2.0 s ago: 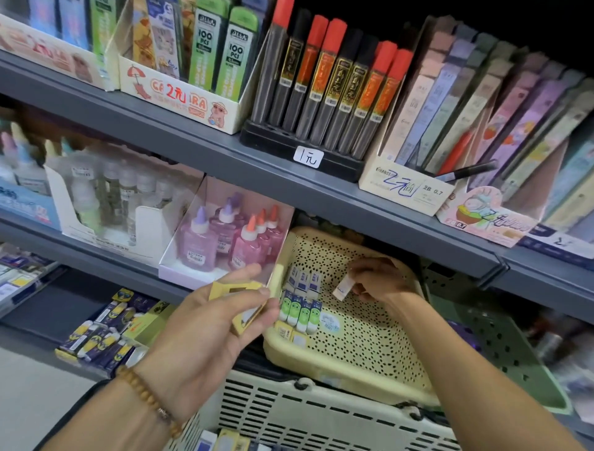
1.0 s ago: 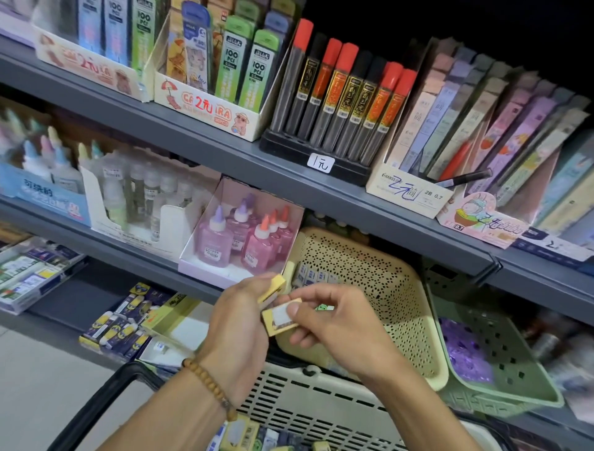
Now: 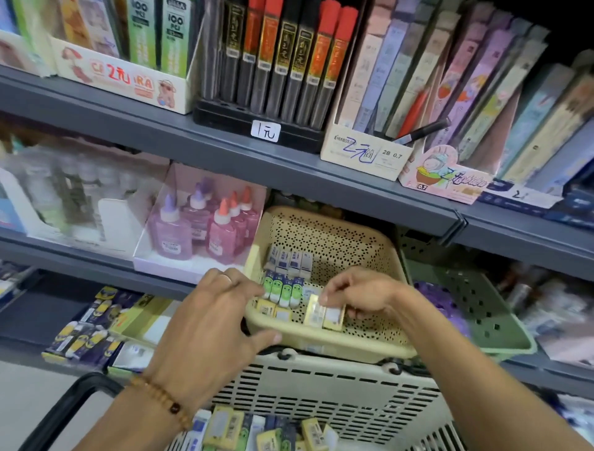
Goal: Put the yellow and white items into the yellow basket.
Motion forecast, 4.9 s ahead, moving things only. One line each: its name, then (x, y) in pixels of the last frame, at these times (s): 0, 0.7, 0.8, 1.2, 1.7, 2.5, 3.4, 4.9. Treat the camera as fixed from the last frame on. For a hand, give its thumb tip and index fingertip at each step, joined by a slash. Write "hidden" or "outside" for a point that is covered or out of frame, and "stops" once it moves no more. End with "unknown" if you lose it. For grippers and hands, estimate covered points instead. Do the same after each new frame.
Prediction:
yellow eraser with white label: (334, 316) (317, 315) stops
yellow eraser with barcode: (315, 312) (301, 312) stops
handful of yellow, green and white erasers: hidden hidden hidden hidden hidden (297, 445) (279, 395) (252, 305)
small handful of yellow and white erasers: hidden hidden hidden hidden hidden outside (401, 372) (328, 277)
green cartoon eraser: hidden hidden hidden hidden hidden hidden (318, 411) (290, 315)
yellow eraser: hidden hidden hidden hidden hidden hidden (297, 385) (269, 298)
yellow eraser with white label: hidden hidden hidden hidden hidden hidden outside (269, 364)
left hand: (291, 337)/(273, 284) (282, 327)/(265, 288) (292, 316)/(274, 288) (283, 430)/(269, 413) outside/(292, 437) outside/(311, 439) (310, 422)/(307, 372) (288, 325)/(282, 283)
right hand: (321, 303)/(323, 307) (328, 275)/(322, 289) (344, 269)/(336, 281) (358, 416)/(350, 425) (310, 427)/(317, 440) outside/(330, 450) (406, 360)/(396, 345) (329, 271)/(326, 271)

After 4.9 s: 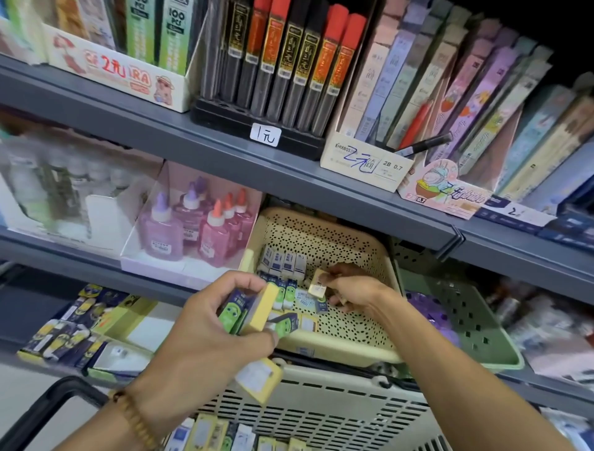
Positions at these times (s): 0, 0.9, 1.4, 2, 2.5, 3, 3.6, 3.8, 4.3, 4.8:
handful of yellow, green and white erasers: (243, 314) (206, 289) (211, 288) (207, 286) (208, 286) (214, 288) (212, 288) (207, 286) (213, 291) (216, 294)
small handful of yellow and white erasers: (320, 284) (321, 301) hidden hidden hidden hidden hidden hidden hidden hidden
green cartoon eraser: (282, 325) (255, 294) (261, 294) (257, 291) (257, 291) (266, 290) (318, 296) (314, 296) (307, 299) (307, 299)
yellow eraser: (261, 308) (222, 276) (227, 274) (226, 274) (226, 273) (229, 272) (226, 274) (221, 272) (225, 275) (285, 264)
yellow eraser with white label: (258, 378) (225, 341) (232, 340) (232, 336) (232, 336) (233, 333) (234, 330) (230, 327) (227, 330) (239, 342)
left hand: (279, 336)/(274, 292) (249, 301)/(245, 264) (253, 303)/(250, 263) (252, 299)/(246, 260) (252, 297)/(244, 260) (255, 308)/(253, 260) (256, 308)/(250, 269) (251, 307)/(245, 265) (250, 316)/(252, 271) (247, 310)/(245, 272)
right hand: (322, 278)/(319, 278) (310, 289)/(303, 291) (330, 307)/(331, 311) (332, 296)/(312, 288) (310, 282)/(312, 280) (297, 248)/(292, 249) (322, 286)/(316, 282) (315, 290)/(312, 281) (299, 268)/(300, 269) (293, 258)/(289, 254)

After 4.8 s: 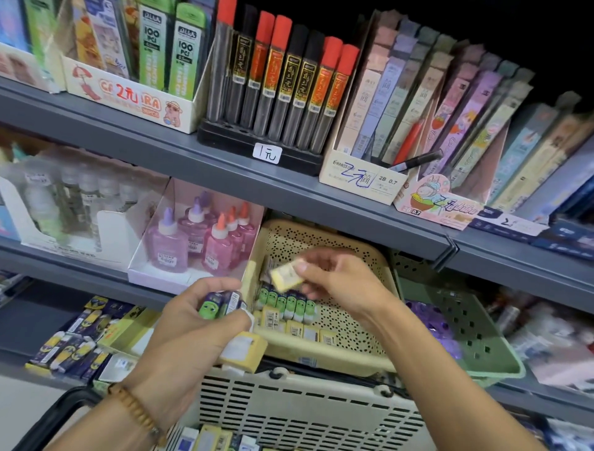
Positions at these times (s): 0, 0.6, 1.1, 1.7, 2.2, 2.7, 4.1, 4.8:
handful of yellow, green and white erasers: (221, 305) (190, 291) (198, 291) (216, 295) (224, 303) (225, 297) (240, 305) (236, 307)
yellow eraser: (287, 275) (279, 316) hidden hidden hidden (272, 320) hidden hidden
yellow eraser with white label: (243, 351) (231, 323) (253, 299) (298, 326) stops
white eraser with blue square: hidden hidden (228, 317) (246, 316) (262, 292) (324, 282) hidden (322, 279)
pair of green cartoon erasers: hidden hidden hidden hidden (237, 308) (237, 305) (265, 318) (330, 312)
yellow eraser with white label: hidden hidden hidden hidden (224, 344) (218, 334) hidden (233, 332)
left hand: (251, 320)/(248, 283) (226, 291)/(207, 265) (229, 287)/(208, 261) (247, 302)/(240, 260) (253, 294)/(241, 272) (249, 313)/(250, 286) (258, 317)/(266, 283) (248, 288)/(253, 272)
right hand: (295, 269)/(291, 265) (273, 310)/(265, 305) (258, 296)/(253, 293) (285, 304)/(284, 299) (253, 322)/(251, 282) (326, 297)/(324, 279) (257, 292)/(256, 292) (329, 296)/(327, 299)

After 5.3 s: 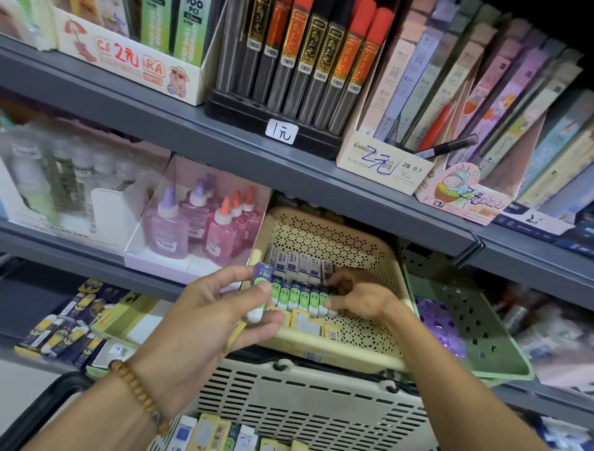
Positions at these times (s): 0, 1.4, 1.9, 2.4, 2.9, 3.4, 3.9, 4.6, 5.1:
yellow eraser with white label: (236, 333) (214, 291) (325, 292) (299, 321) hidden hidden hidden hidden hidden
handful of mostly white erasers: hidden hidden hidden hidden hidden hidden hidden (242, 445) outside
left hand: (273, 290)/(274, 274) (223, 267)/(232, 248) (292, 323)/(291, 304) (285, 341)/(280, 327) (275, 378)/(288, 370) outside/(222, 421) outside/(239, 434) outside/(268, 448) outside/(275, 442)
right hand: (321, 303)/(326, 285) (245, 270)/(253, 274) (330, 293)/(327, 281) (307, 319)/(298, 315) (380, 328)/(369, 327) outside outside outside outside/(307, 450)

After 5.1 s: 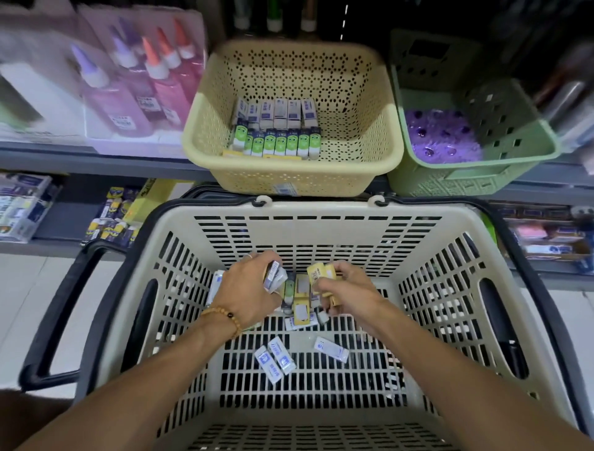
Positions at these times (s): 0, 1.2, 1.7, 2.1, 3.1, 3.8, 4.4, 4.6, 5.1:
handful of mostly white erasers: (274, 278) (115, 125) (124, 126) (126, 123) (117, 124) (137, 136) (139, 131) (135, 128) (128, 115)
small bunch of yellow erasers: (322, 277) (254, 127) (307, 132) (305, 159) hidden hidden (297, 157) stops
green cartoon eraser: hidden (137, 85) (143, 85) (145, 86) (137, 84) (168, 106) (259, 137) (249, 137) hidden
white eraser with blue square: hidden (143, 168) (151, 168) (154, 167) (147, 164) (166, 171) (172, 160) (173, 154) (176, 162)
left hand: (279, 297)/(282, 269) (145, 123)/(130, 62) (168, 133)/(133, 65) (166, 127)/(138, 62) (155, 121)/(132, 60) (152, 113)/(148, 71) (149, 114)/(140, 68) (146, 107)/(131, 65) (133, 92)/(108, 58)
right hand: (311, 289)/(315, 272) (246, 124)/(253, 135) (307, 126)/(295, 130) (310, 157)/(303, 156) (230, 150)/(243, 152) (163, 101)/(157, 99) (261, 120)/(254, 117) (248, 107)/(250, 112) (173, 157)/(156, 108)

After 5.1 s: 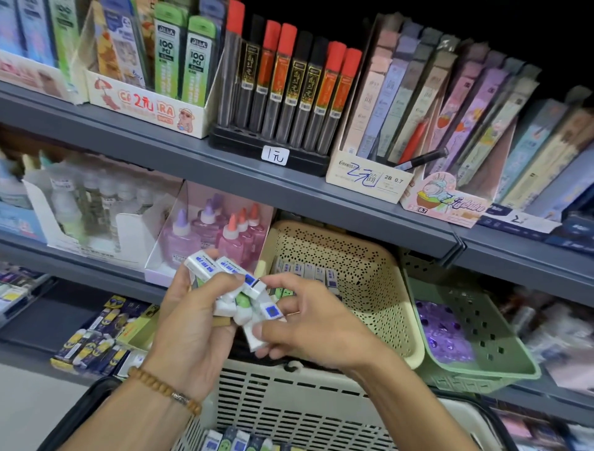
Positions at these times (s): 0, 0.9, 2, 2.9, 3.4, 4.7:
handful of mostly white erasers: (232, 292) (233, 294) (226, 293) (244, 311) (254, 320) (237, 290)
white eraser with blue square: (254, 335) (345, 282) hidden hidden hidden hidden
pair of white erasers with blue print: hidden (236, 281) (227, 279) (262, 301) (275, 307) hidden
left hand: (247, 280)/(230, 247) (252, 291)/(241, 262) (247, 290)/(236, 268) (272, 306)/(285, 298) (290, 318)/(285, 290) (228, 251)/(259, 260)
right hand: (251, 329)/(252, 287) (343, 277)/(349, 287) (266, 270)/(278, 258) (267, 298)/(250, 271) (268, 289)/(270, 289) (272, 257)/(273, 251)

